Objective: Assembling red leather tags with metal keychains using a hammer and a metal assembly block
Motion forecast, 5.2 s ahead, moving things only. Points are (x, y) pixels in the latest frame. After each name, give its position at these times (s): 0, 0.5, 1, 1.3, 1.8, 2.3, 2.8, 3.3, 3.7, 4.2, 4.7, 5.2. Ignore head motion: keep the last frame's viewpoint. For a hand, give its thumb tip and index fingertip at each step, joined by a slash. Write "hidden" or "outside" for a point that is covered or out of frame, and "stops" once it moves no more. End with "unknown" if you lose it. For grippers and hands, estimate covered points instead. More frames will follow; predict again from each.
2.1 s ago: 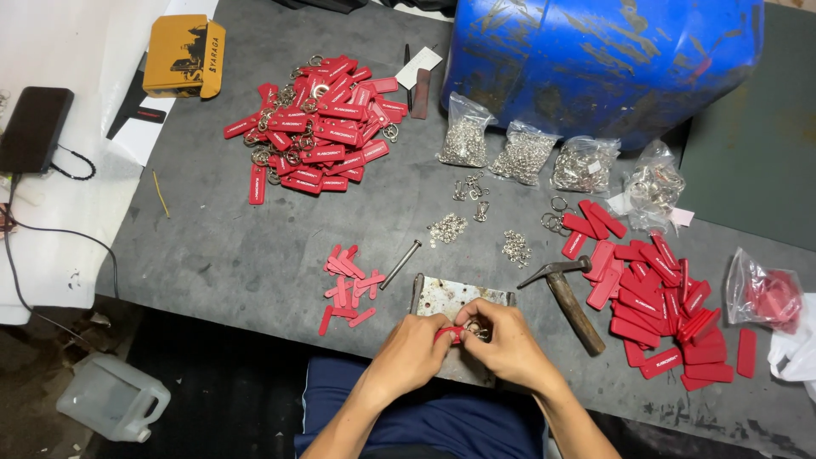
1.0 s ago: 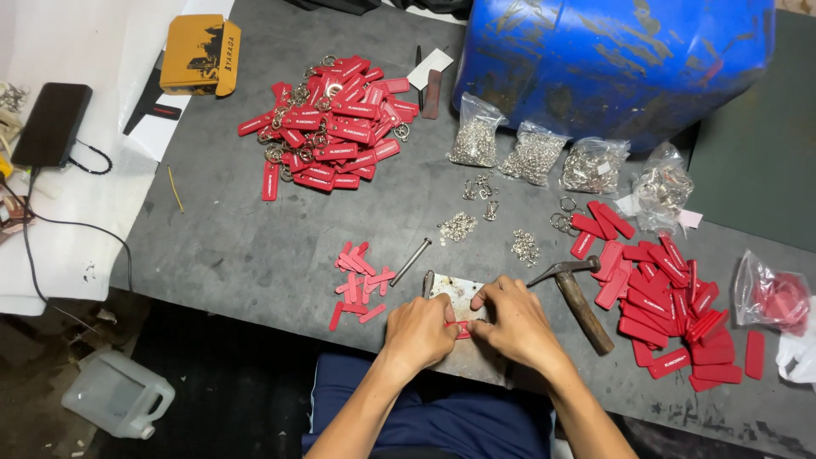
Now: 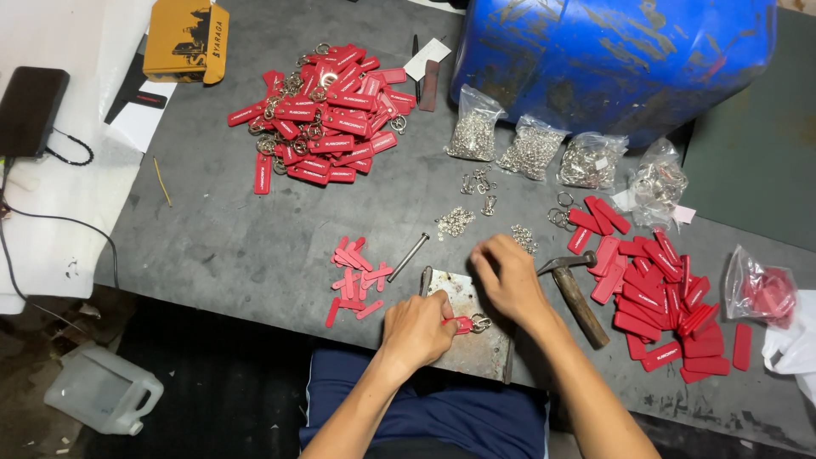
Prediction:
metal punch rod: (408, 256) (408, 256) (408, 256) (408, 256) (408, 256) (408, 256) (411, 252) (467, 307) (470, 313) (471, 313) (471, 310) (453, 280)
wooden-handled hammer: (576, 298) (576, 298) (576, 298) (576, 298) (576, 298) (576, 298) (576, 298) (576, 298) (568, 290) (611, 322) (625, 409) (579, 306)
left hand: (454, 321)/(445, 317) (449, 321)/(443, 316) (447, 321)/(445, 323) (447, 323)/(444, 323) (454, 327)/(453, 329) (432, 304)/(439, 295) (410, 267)/(408, 263) (469, 313)/(474, 314) (466, 313)/(476, 314) (457, 310)/(467, 318) (453, 310)/(468, 311) (454, 290)/(457, 284)
right hand: (476, 256)/(477, 259) (464, 326)/(467, 323) (468, 321)/(471, 319) (474, 322)/(474, 322) (481, 330)/(475, 321) (471, 330)/(469, 319) (470, 324)/(469, 313) (471, 323)/(474, 313) (549, 313)/(574, 291) (598, 347)/(610, 342) (550, 387)/(561, 367) (570, 327)/(585, 315)

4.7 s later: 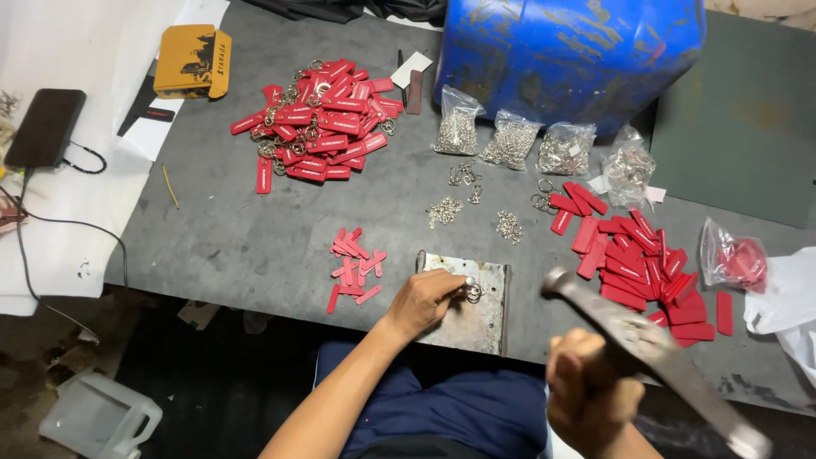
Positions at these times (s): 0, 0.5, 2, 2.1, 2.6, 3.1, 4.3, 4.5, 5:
red leather tag with key ring: (469, 293) (469, 293) (471, 317) (470, 314) (473, 312) (467, 314) (443, 300) (424, 271) hidden
metal punch rod: (465, 284) (446, 255) (408, 246) stops
wooden-handled hammer: (615, 360) (565, 276) (558, 278) stops
left hand: (449, 286)/(463, 285) (448, 262)/(450, 258) (474, 315)/(482, 315) (476, 316)/(483, 315) (483, 312)/(486, 308) (478, 313)/(485, 307) (426, 272)/(434, 271) (401, 255)/(409, 257) (289, 113)/(257, 107)
right hand: (544, 345)/(553, 326) (559, 294)/(572, 283) (493, 310)/(485, 312) (494, 308)/(486, 312) (502, 304)/(499, 302) (509, 297)/(497, 292) (456, 295)/(447, 297) (441, 264)/(431, 266) (382, 86)/(392, 70)

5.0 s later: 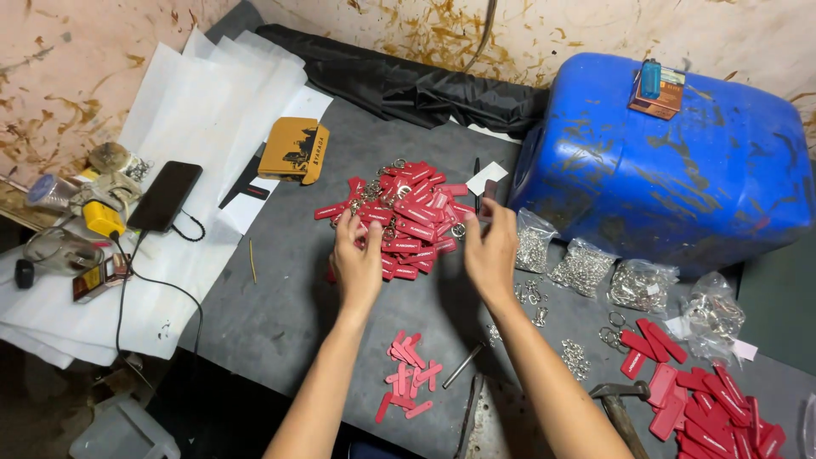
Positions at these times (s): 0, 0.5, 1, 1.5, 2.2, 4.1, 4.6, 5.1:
red leather tag without ring: (668, 413) (668, 413) (668, 413) (668, 413) (668, 413) (507, 416) (502, 411) (503, 406)
left hand: (378, 229)/(349, 216) (469, 381)/(476, 375) (517, 419)/(524, 419) (506, 415)/(518, 417) (492, 403)/(508, 409) (520, 423)/(510, 433) (515, 417)/(513, 426) (513, 418)/(518, 417)
right hand: (469, 220)/(480, 205) (540, 410)/(535, 403) outside/(538, 450) outside/(538, 453) outside/(534, 457) unknown

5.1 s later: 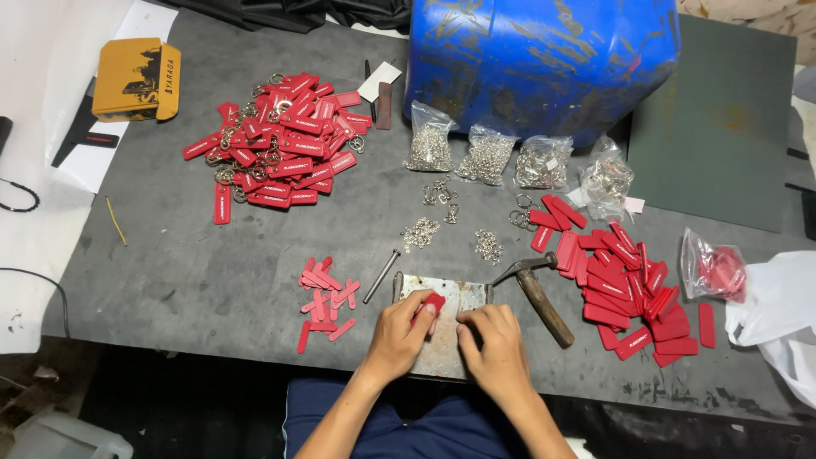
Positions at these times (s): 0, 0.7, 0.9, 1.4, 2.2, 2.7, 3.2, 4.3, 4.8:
red leather tag without ring: (433, 305) (438, 308) (432, 311) (434, 315) (448, 305) (439, 300) (421, 293) (423, 333) (425, 338)
left hand: (430, 306)/(438, 305) (435, 309)/(439, 309) (435, 311)/(437, 312) (438, 311)/(440, 312) (412, 299)/(409, 288) (429, 298)/(433, 293) (431, 308)/(433, 291) (452, 335)/(451, 343) (453, 338)/(454, 338)
right hand: (460, 328)/(460, 320) (461, 325)/(456, 322) (462, 325)/(457, 322) (464, 325)/(458, 323) (352, 294)/(352, 290) (346, 295)/(344, 291) (433, 297)/(424, 298) (460, 336)/(453, 335) (459, 336)/(452, 334)

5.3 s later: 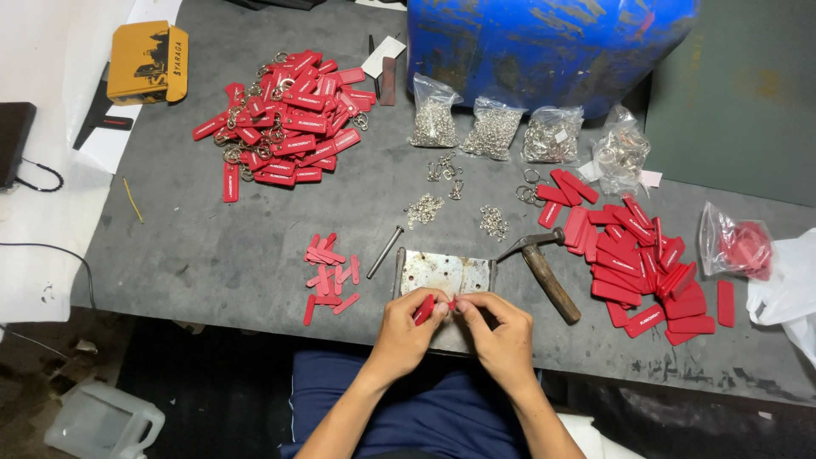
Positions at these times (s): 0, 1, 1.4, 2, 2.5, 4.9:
small red leather strap: (453, 305) (467, 306) (462, 306) (461, 310) (442, 300) (448, 286)
left hand: (448, 304)/(448, 309) (459, 305)/(464, 304) (456, 305)/(459, 312) (446, 314)/(456, 310) (437, 297)/(442, 302) (429, 293)/(437, 290)
right hand: (461, 303)/(458, 302) (474, 305)/(469, 310) (471, 303)/(468, 307) (469, 306)/(463, 310) (455, 324)/(465, 337) (709, 270)/(705, 226)

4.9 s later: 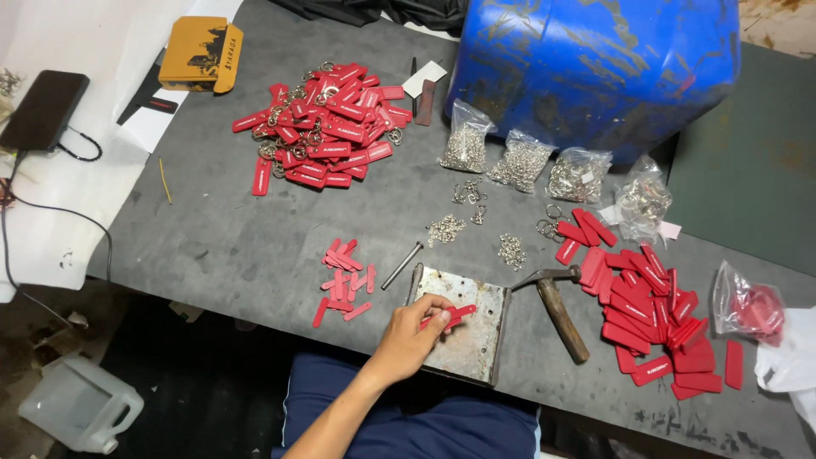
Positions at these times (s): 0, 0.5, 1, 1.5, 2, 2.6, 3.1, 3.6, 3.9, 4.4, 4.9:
red leather tag without ring: (440, 320) (445, 328) (452, 332) (451, 335) (449, 335) (444, 333) (440, 311) (444, 314) (439, 311) (434, 306) (441, 321)
small red leather strap: (464, 311) (474, 324) (478, 326) (479, 329) (478, 328) (473, 325) (466, 302) (469, 307) (466, 301) (457, 292) (465, 308)
left hand: (444, 316)/(453, 314) (454, 327)/(460, 325) (453, 329)/(463, 330) (456, 331)/(463, 335) (456, 333)/(461, 335) (453, 332)/(460, 332) (447, 309)/(452, 309) (449, 315)/(451, 308) (445, 309)/(449, 304) (440, 303)/(446, 303) (449, 316)/(454, 318)
right hand: (748, 330)/(746, 287) (470, 325)/(469, 327) (471, 325)/(472, 329) (470, 327)/(471, 330) (472, 327)/(471, 332) (492, 324)/(483, 319) (491, 324)/(486, 318) (509, 254)/(509, 251) (500, 252)/(506, 252) (503, 288)/(502, 288) (467, 335)/(466, 324)

